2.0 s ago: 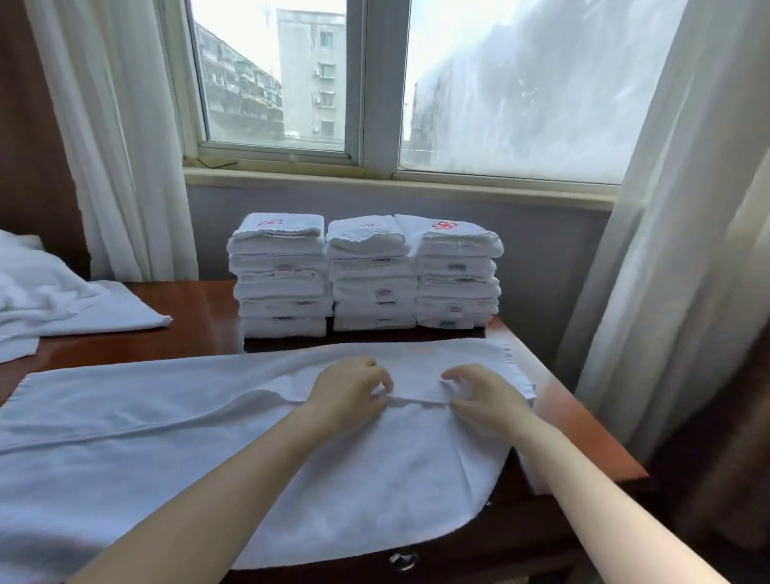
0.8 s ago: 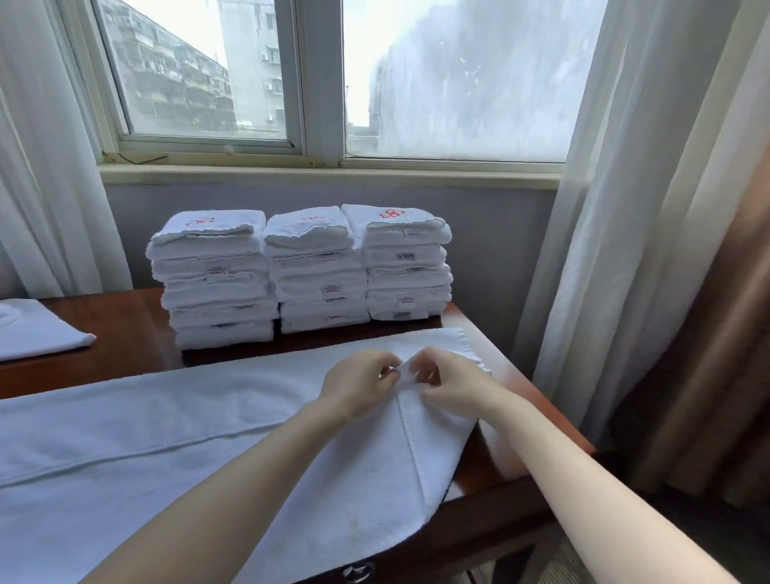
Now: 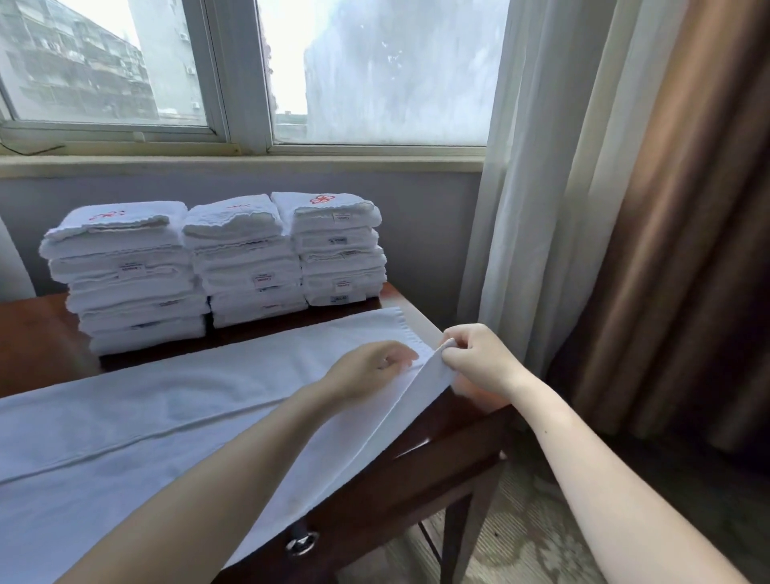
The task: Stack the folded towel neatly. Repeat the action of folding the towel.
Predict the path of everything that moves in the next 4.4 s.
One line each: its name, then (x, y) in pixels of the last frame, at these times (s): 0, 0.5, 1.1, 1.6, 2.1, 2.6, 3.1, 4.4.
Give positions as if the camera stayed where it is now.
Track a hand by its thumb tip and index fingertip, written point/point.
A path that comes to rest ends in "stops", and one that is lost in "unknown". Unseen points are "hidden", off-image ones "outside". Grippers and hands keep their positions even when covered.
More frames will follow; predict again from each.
white towel with red flower logo: (217, 427) (239, 425) (188, 389) (184, 396) (166, 417) (122, 433) (125, 427) (144, 432)
left hand: (407, 360)/(416, 360) (371, 374)/(357, 376) (314, 316)/(316, 321) (318, 327)/(308, 326) (188, 343)/(186, 358) (55, 441)/(48, 432) outside/(23, 413) outside/(27, 396)
right hand: (452, 353)/(458, 363) (429, 316)/(427, 326) (400, 298)/(401, 311) (402, 308)/(399, 299) (237, 342)/(227, 332) (125, 402)/(116, 400) (126, 371)/(119, 375) (122, 389)/(113, 370)

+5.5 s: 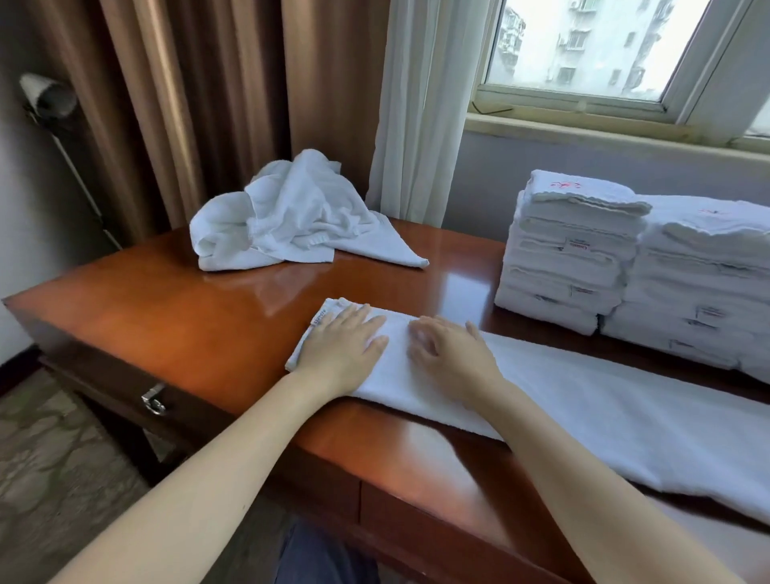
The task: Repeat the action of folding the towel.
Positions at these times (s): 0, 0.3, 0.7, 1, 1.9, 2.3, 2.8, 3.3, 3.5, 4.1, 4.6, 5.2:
white towel with red flower logo: (529, 385) (533, 383) (573, 389) (565, 401) (548, 396) (557, 397) (554, 384) (504, 396) (490, 396) (456, 369) (485, 378) (501, 371)
left hand: (381, 333)/(384, 311) (376, 329)/(373, 302) (388, 324)/(387, 300) (555, 365)/(550, 339) outside outside outside (571, 355)/(586, 356) (568, 370)/(561, 353) (575, 378)/(564, 341) (471, 337)/(461, 309) (315, 329)/(298, 318)
right hand: (420, 337)/(411, 327) (405, 333)/(402, 315) (462, 343)/(451, 323) (624, 377)/(604, 350) outside outside outside (667, 374)/(651, 338) (631, 388)/(627, 362) (605, 402)/(606, 361) (516, 377)/(520, 334) (370, 349)/(373, 317)

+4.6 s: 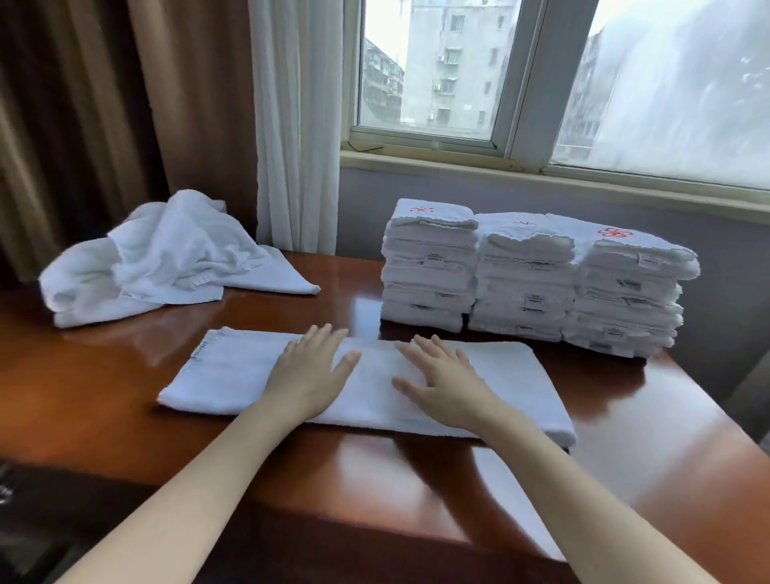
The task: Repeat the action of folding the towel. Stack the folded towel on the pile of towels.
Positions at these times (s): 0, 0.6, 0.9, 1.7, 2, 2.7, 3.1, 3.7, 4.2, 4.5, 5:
white towel with red flower logo: (371, 383) (388, 374) (387, 377) (403, 387) (454, 375) (470, 388) (458, 391) (438, 414) (420, 410) (420, 418) (417, 434)
left hand: (353, 348)/(345, 325) (199, 369)/(182, 361) (198, 370)/(185, 367) (391, 307)/(381, 303) (457, 288)/(473, 297) (497, 387)/(463, 339) (480, 385)/(459, 341) (421, 390)/(404, 339) (388, 407)/(358, 359) (371, 430)/(371, 368) (359, 452)/(377, 380)
right hand: (394, 376)/(396, 338) (259, 377)/(263, 346) (260, 379)/(264, 350) (373, 278)/(352, 296) (484, 330)/(465, 313) (544, 363)/(553, 316) (502, 356)/(488, 341) (469, 409)/(476, 369) (473, 412)/(463, 405) (477, 426)/(447, 382) (481, 465)/(451, 381)

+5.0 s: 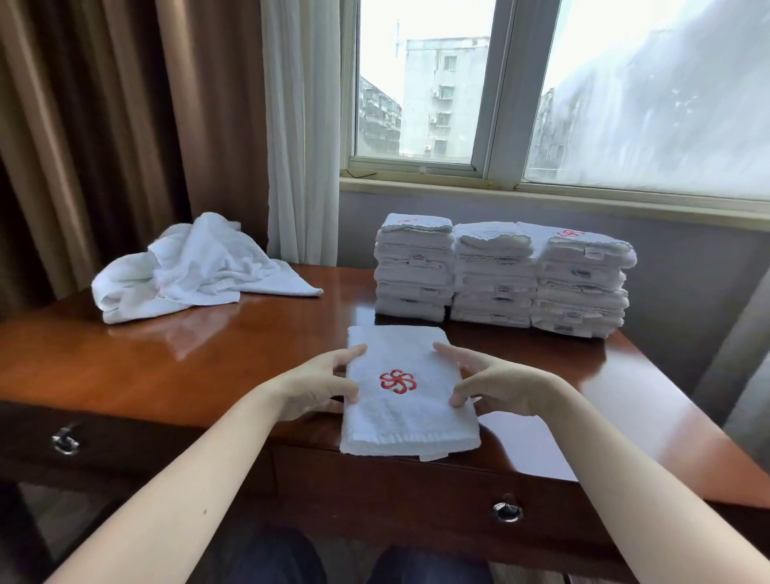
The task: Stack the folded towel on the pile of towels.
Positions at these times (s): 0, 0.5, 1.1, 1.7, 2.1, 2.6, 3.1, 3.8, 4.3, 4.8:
white towel with red flower logo: (403, 390) (392, 314) (417, 188) (418, 208) stops
white towel with red flower logo: (205, 259) (205, 259) (205, 259) (205, 259) (205, 259) (205, 259) (210, 265) (224, 267) (272, 330) (383, 388)
left hand: (355, 400)/(370, 349) (345, 327)/(361, 265) (377, 186)/(393, 142) (384, 198)/(391, 175) (387, 210)/(402, 207) (325, 206)/(328, 190) (173, 279)/(181, 272) (186, 260)/(203, 261) (235, 278)/(254, 277) (333, 305)/(353, 309)
right hand: (452, 406)/(430, 348) (440, 350)/(431, 276) (455, 205)/(455, 153) (449, 210)/(443, 184) (452, 215)/(452, 204) (382, 182)/(374, 164) (234, 258)/(221, 245) (220, 281)/(207, 258) (279, 300)/(299, 296) (397, 324)/(418, 336)

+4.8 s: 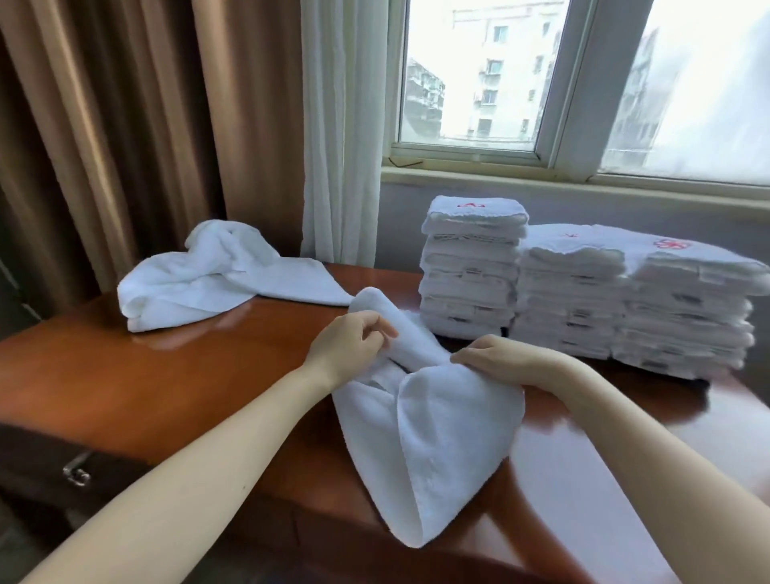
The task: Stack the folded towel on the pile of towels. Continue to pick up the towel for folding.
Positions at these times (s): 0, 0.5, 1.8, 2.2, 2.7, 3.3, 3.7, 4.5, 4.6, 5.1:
white towel with red flower logo: (423, 415) (461, 446) (379, 407) (367, 410) (360, 376) (399, 298) (394, 324) (396, 423) (395, 425) (395, 429)
left hand: (372, 331)/(395, 338) (408, 378)/(427, 359) (355, 425)/(361, 377) (351, 423)/(358, 397) (313, 322)/(316, 326) (315, 222)/(321, 223) (295, 242)/(305, 269) (447, 361)/(445, 353) (453, 358)/(451, 347) (451, 356)/(448, 358)
right hand: (449, 359)/(475, 378) (444, 376)/(430, 341) (386, 360)/(372, 345) (381, 472)/(379, 402) (500, 430)/(485, 425) (548, 238)/(542, 239) (489, 283)/(524, 302) (524, 376)/(508, 370) (523, 373)/(507, 362) (523, 379)/(517, 372)

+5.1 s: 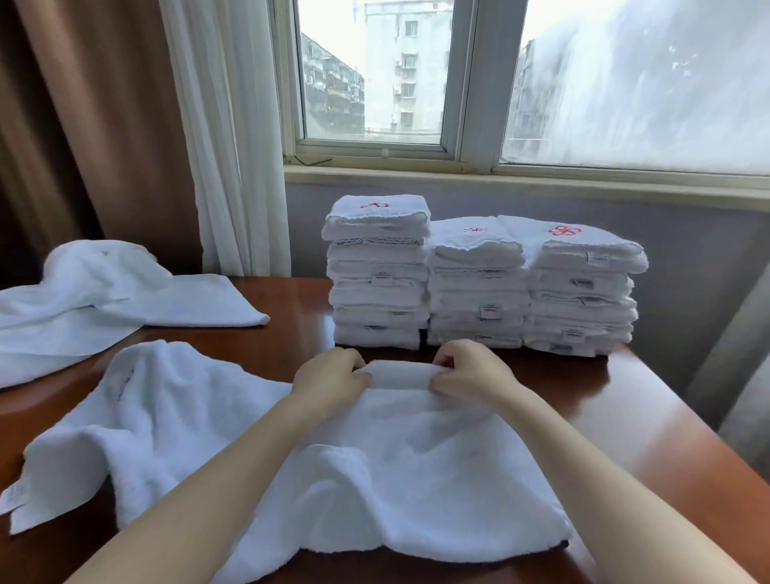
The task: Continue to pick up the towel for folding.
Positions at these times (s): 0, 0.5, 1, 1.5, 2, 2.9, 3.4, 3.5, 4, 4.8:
white towel with red flower logo: (325, 452) (331, 428) (363, 419) (365, 421) (351, 454) (335, 425) (345, 431) (352, 435) (328, 453) (327, 452)
left hand: (367, 370)/(366, 372) (416, 301)/(435, 306) (418, 315)/(439, 295) (413, 341)/(440, 336) (435, 437)/(454, 414) (494, 443)/(499, 400) (503, 418)/(504, 411) (509, 420)/(504, 415) (496, 424)/(497, 397) (206, 366)/(216, 343)
right hand: (441, 384)/(435, 377) (454, 324)/(444, 326) (548, 328)/(546, 325) (555, 343)/(534, 332) (528, 414)/(522, 407) (582, 425)/(579, 393) (607, 453)/(585, 438) (641, 454)/(617, 449) (563, 431)/(534, 419) (275, 349)/(258, 346)

